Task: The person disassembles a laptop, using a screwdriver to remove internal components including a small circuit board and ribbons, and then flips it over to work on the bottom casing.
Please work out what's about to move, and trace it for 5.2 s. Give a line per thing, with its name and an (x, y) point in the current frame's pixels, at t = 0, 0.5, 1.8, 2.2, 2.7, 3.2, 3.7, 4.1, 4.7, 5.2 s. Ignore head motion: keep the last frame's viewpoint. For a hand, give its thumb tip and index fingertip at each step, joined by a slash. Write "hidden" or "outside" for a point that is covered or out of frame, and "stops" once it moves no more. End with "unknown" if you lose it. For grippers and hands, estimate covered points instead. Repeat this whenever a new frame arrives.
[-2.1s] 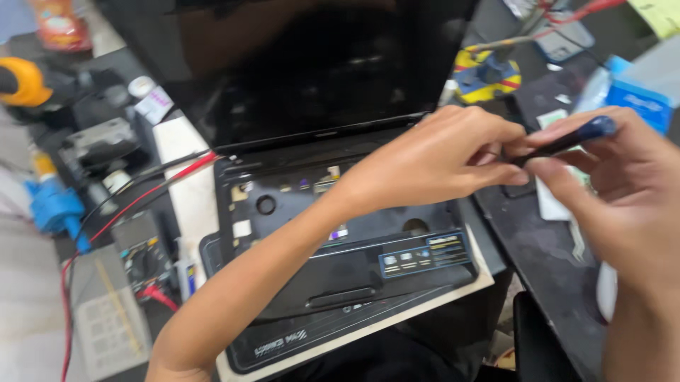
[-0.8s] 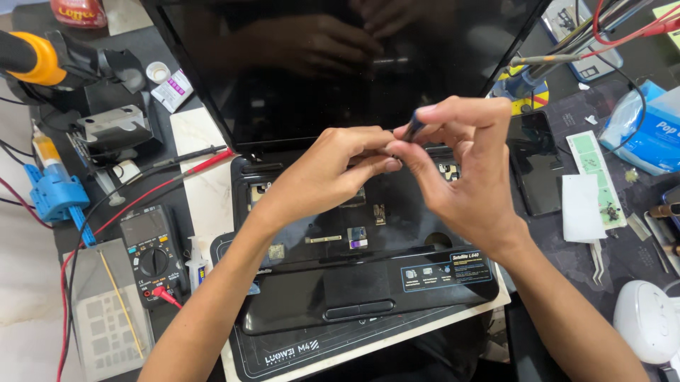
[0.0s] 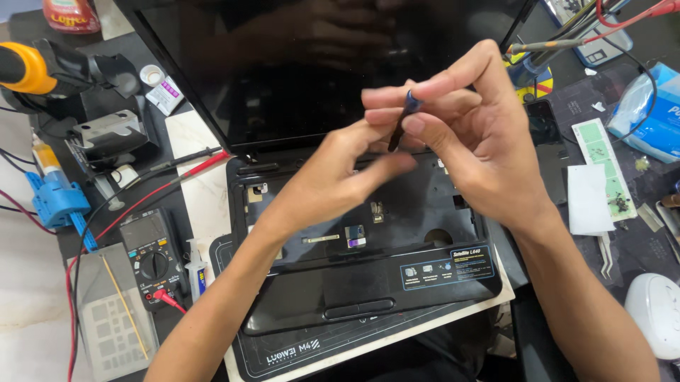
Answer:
black precision screwdriver with blue cap: (395, 138) (396, 137) (440, 109) (453, 98) (377, 160) (267, 233) (240, 251) (230, 254) (216, 258) (218, 253)
left hand: (407, 163)/(402, 142) (405, 157)/(405, 128) (377, 180)/(374, 161) (380, 167)/(356, 160) (353, 133)/(304, 130) (188, 59)/(188, 82) (188, 67)/(176, 93) (167, 81)/(182, 87) (162, 71)/(168, 80) (177, 172)/(185, 165)
right hand: (413, 129)/(432, 99) (407, 139)/(411, 104) (456, 101)/(462, 70) (465, 79)/(495, 58) (391, 145)/(430, 93) (287, 233)/(297, 198) (240, 267)/(255, 227) (228, 265)/(215, 249) (227, 264)/(226, 237) (240, 268)/(233, 238)

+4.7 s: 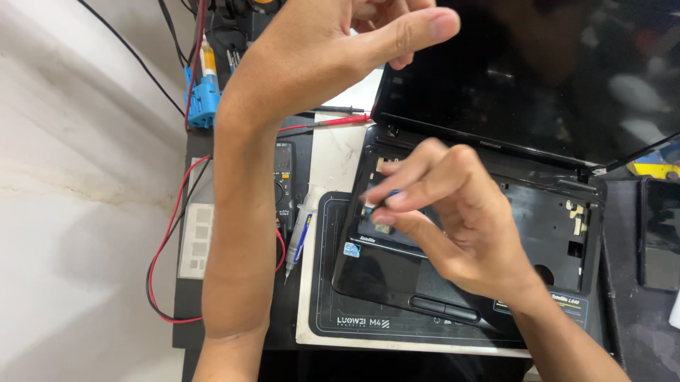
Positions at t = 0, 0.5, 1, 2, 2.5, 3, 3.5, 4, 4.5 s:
black precision screwdriver with blue cap: (377, 208) (385, 204) (383, 203) (388, 194) (534, 160) (605, 158) outside outside outside
left hand: (438, 27)/(414, 37) (383, 119)/(384, 116) (356, 162)/(368, 148) (360, 171)/(371, 159) (521, 195)/(502, 185) (625, 171)/(632, 168) outside outside outside
right hand: (378, 218)/(402, 193) (392, 226)/(415, 196) (394, 216)/(406, 191) (396, 197)/(413, 171) (547, 184)/(632, 114) (651, 277)/(661, 240) outside outside outside

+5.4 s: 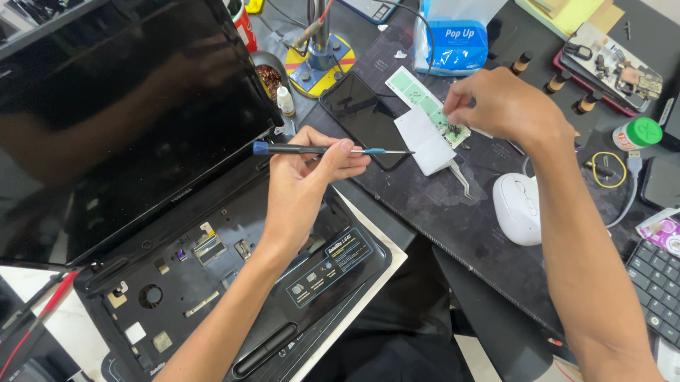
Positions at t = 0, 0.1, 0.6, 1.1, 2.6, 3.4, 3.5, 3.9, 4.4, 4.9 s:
black precision screwdriver with blue cap: (330, 151) (330, 149) (328, 150) (229, 220) (112, 316) (109, 318) (110, 319) (103, 351) (114, 334) (95, 343)
left hand: (344, 143)/(342, 151) (344, 143)/(342, 151) (345, 141)/(343, 150) (264, 244)/(259, 237) (126, 335)/(144, 320) (175, 320)/(159, 308) (158, 335)/(159, 308) (144, 352)/(152, 299) (155, 338)/(161, 298) (141, 362)/(152, 313)
right hand: (459, 117)/(453, 112) (458, 109)/(451, 105) (444, 109)/(451, 105) (402, 97)/(407, 85) (107, 341)/(67, 319) (84, 358)/(54, 334) (88, 349)/(69, 318) outside/(65, 373) (93, 375)/(71, 345) outside/(30, 377)

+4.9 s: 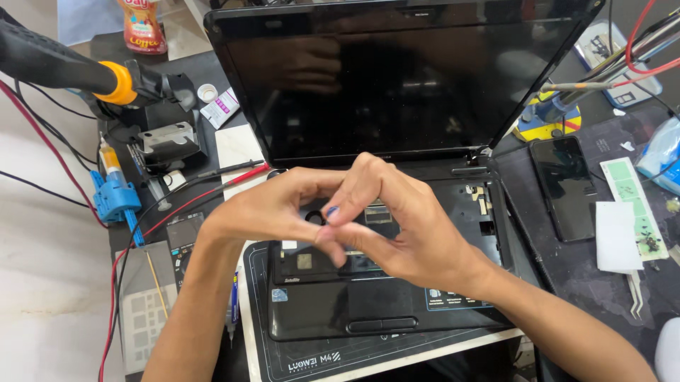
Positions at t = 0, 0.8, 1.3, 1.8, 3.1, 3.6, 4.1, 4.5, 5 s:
black precision screwdriver with blue cap: (334, 215) (342, 214) (335, 215) (309, 160) (373, 180) (347, 161) (344, 157) (343, 163) (351, 163)
left hand: (330, 250)/(351, 221) (339, 249)/(361, 220) (340, 237)/(352, 221) (325, 177)/(334, 170) (388, 193)/(404, 182) (358, 173)/(369, 150) (353, 170)/(364, 155) (335, 169)/(368, 162) (341, 177)/(368, 171)
right hand: (321, 238)/(331, 210) (331, 232)/(341, 207) (348, 222)/(346, 194) (404, 224)/(394, 188) (629, 203)/(642, 203) (607, 201)/(620, 187) (590, 200)/(607, 187) (578, 208)/(590, 186) (380, 202)/(402, 144)

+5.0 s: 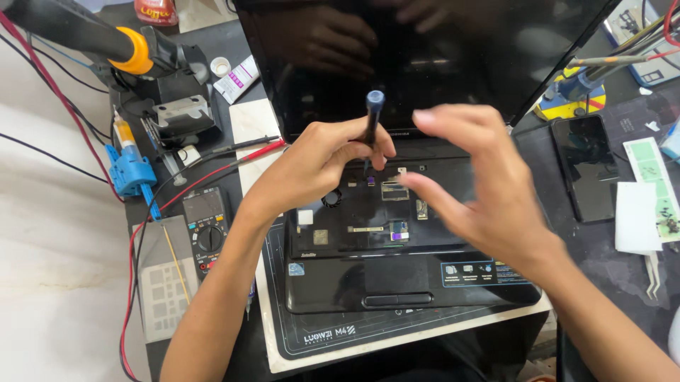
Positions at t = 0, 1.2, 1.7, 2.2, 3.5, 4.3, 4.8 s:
black precision screwdriver with blue cap: (370, 140) (373, 126) (367, 137) (373, 132) (394, 146) (407, 161) (417, 165)
left hand: (358, 154)/(388, 149) (384, 175)/(381, 135) (382, 163)/(370, 146) (390, 153)/(376, 140) (407, 151)/(408, 144) (424, 170)/(428, 161) (428, 178)/(444, 158)
right hand: (401, 181)/(429, 118) (363, 137)/(389, 106) (374, 138)/(385, 117) (369, 154)/(388, 121) (482, 219)/(480, 203) outside (653, 191)/(667, 179)

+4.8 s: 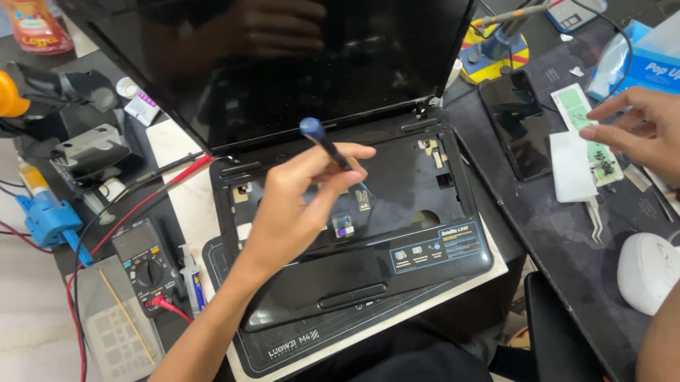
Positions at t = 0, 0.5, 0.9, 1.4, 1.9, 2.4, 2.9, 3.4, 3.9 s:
black precision screwdriver with blue cap: (342, 162) (352, 165) (363, 202) (389, 158) (389, 171) (386, 167) (390, 165) (390, 166) (351, 124)
left hand: (356, 174)/(368, 150) (358, 179)/(380, 154) (362, 199)/(397, 172) (371, 183)/(397, 168) (391, 190)/(402, 162) (402, 190)/(402, 136) (411, 196)/(402, 156) (398, 203)/(393, 161) (371, 143)/(361, 131)
right hand: (588, 135)/(599, 120) (511, 175)/(514, 135) (379, 184)/(370, 162) (376, 168)/(412, 132) (407, 171)/(418, 150) (394, 196)/(417, 155) (383, 182)/(406, 142) (410, 164)/(420, 138) (419, 170)/(418, 109)

